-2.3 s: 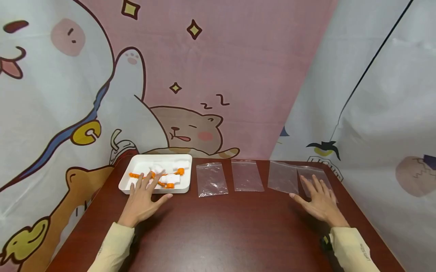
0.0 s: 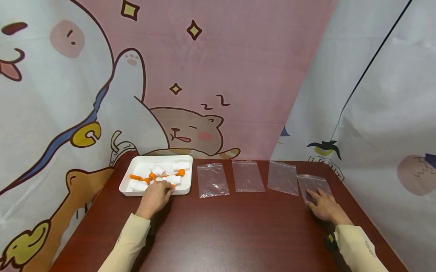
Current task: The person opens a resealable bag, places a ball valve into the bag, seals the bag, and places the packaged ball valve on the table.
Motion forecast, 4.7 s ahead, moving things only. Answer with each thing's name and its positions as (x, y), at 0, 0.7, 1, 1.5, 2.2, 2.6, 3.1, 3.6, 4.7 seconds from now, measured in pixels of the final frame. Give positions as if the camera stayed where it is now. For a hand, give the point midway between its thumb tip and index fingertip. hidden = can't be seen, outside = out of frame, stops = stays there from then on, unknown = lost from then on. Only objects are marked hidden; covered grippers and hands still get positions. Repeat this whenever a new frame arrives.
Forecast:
clear resealable plastic bag: (316, 190) (317, 195) stops
right hand: (313, 196) (321, 186) (325, 178) (331, 181) (328, 186) (328, 188) (329, 187) (332, 187) (335, 180)

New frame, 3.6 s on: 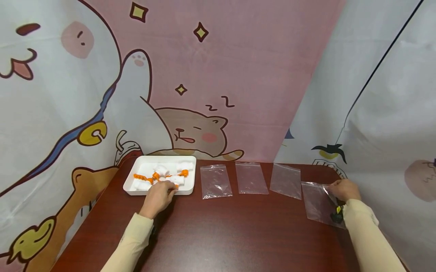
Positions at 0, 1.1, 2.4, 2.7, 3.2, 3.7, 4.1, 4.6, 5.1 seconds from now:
clear resealable plastic bag: (322, 204) (321, 202) (301, 189) (290, 187) (275, 184) (259, 184) (249, 185) (238, 194) (234, 202)
left hand: (181, 191) (181, 192) (181, 191) (181, 191) (181, 192) (181, 191) (188, 189) (203, 180) (222, 182)
right hand: (336, 191) (339, 184) (320, 172) (310, 172) (296, 169) (279, 169) (267, 170) (253, 176) (243, 181)

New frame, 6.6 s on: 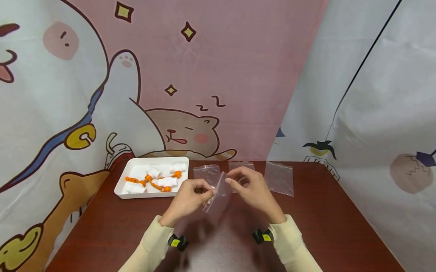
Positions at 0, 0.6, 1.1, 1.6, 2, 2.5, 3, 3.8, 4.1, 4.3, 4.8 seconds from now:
left hand: (220, 195) (225, 196) (224, 199) (226, 198) (225, 197) (224, 198) (222, 198) (217, 198) (212, 197) stops
right hand: (231, 180) (221, 192) (222, 197) (224, 196) (223, 198) (227, 199) (232, 199) (233, 198) (239, 198) stops

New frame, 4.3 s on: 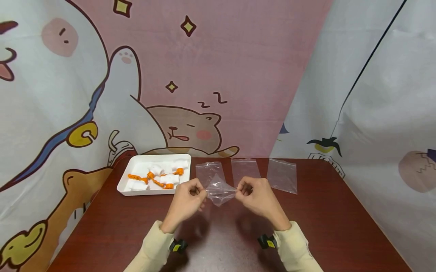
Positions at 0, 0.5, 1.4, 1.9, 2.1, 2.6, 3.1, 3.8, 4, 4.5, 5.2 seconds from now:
clear resealable plastic bag: (220, 192) (221, 194) (223, 196) (232, 198) (234, 197) (236, 195) stops
white ball valve with orange handle: (170, 181) (170, 181) (170, 181) (170, 181) (170, 181) (170, 181) (170, 181) (172, 181) (172, 180) (173, 179) (171, 172)
left hand: (209, 195) (211, 198) (218, 197) (211, 189) (200, 182) (184, 171) (181, 176) (181, 181) (181, 181) (180, 180) (179, 170)
right hand: (243, 194) (242, 193) (236, 188) (238, 184) (241, 182) (244, 181) stops

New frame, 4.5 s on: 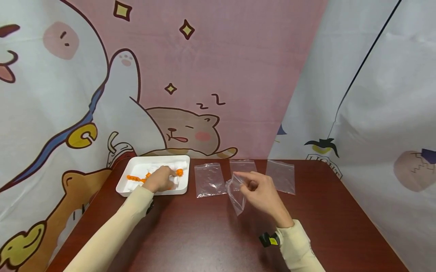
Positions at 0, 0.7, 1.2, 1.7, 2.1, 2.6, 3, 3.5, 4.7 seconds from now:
white ball valve with orange handle: (172, 180) (170, 173) (175, 166) (182, 166) (190, 166) (201, 167) (208, 168) (216, 168) (228, 187)
left hand: (179, 180) (178, 171) (183, 163) (191, 161) (198, 161) (208, 161) (213, 162) (220, 163) (235, 182)

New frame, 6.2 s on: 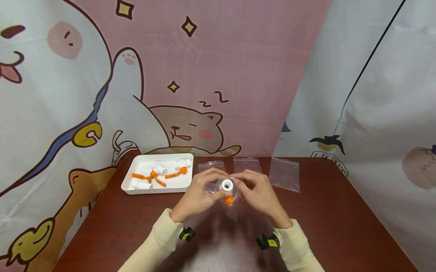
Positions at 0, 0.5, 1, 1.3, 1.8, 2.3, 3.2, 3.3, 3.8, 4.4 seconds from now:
white ball valve with orange handle: (228, 191) (231, 200) (227, 201) (224, 200) (224, 197) (226, 200) (235, 205) (235, 204) (232, 202) (231, 200)
left hand: (236, 189) (233, 187) (231, 179) (230, 179) (226, 175) (221, 178) (229, 191) (229, 192) (227, 186) (225, 185)
right hand: (236, 181) (238, 181) (236, 183) (240, 192) (239, 203) (244, 195) (249, 189) (250, 189) (252, 188) (252, 185)

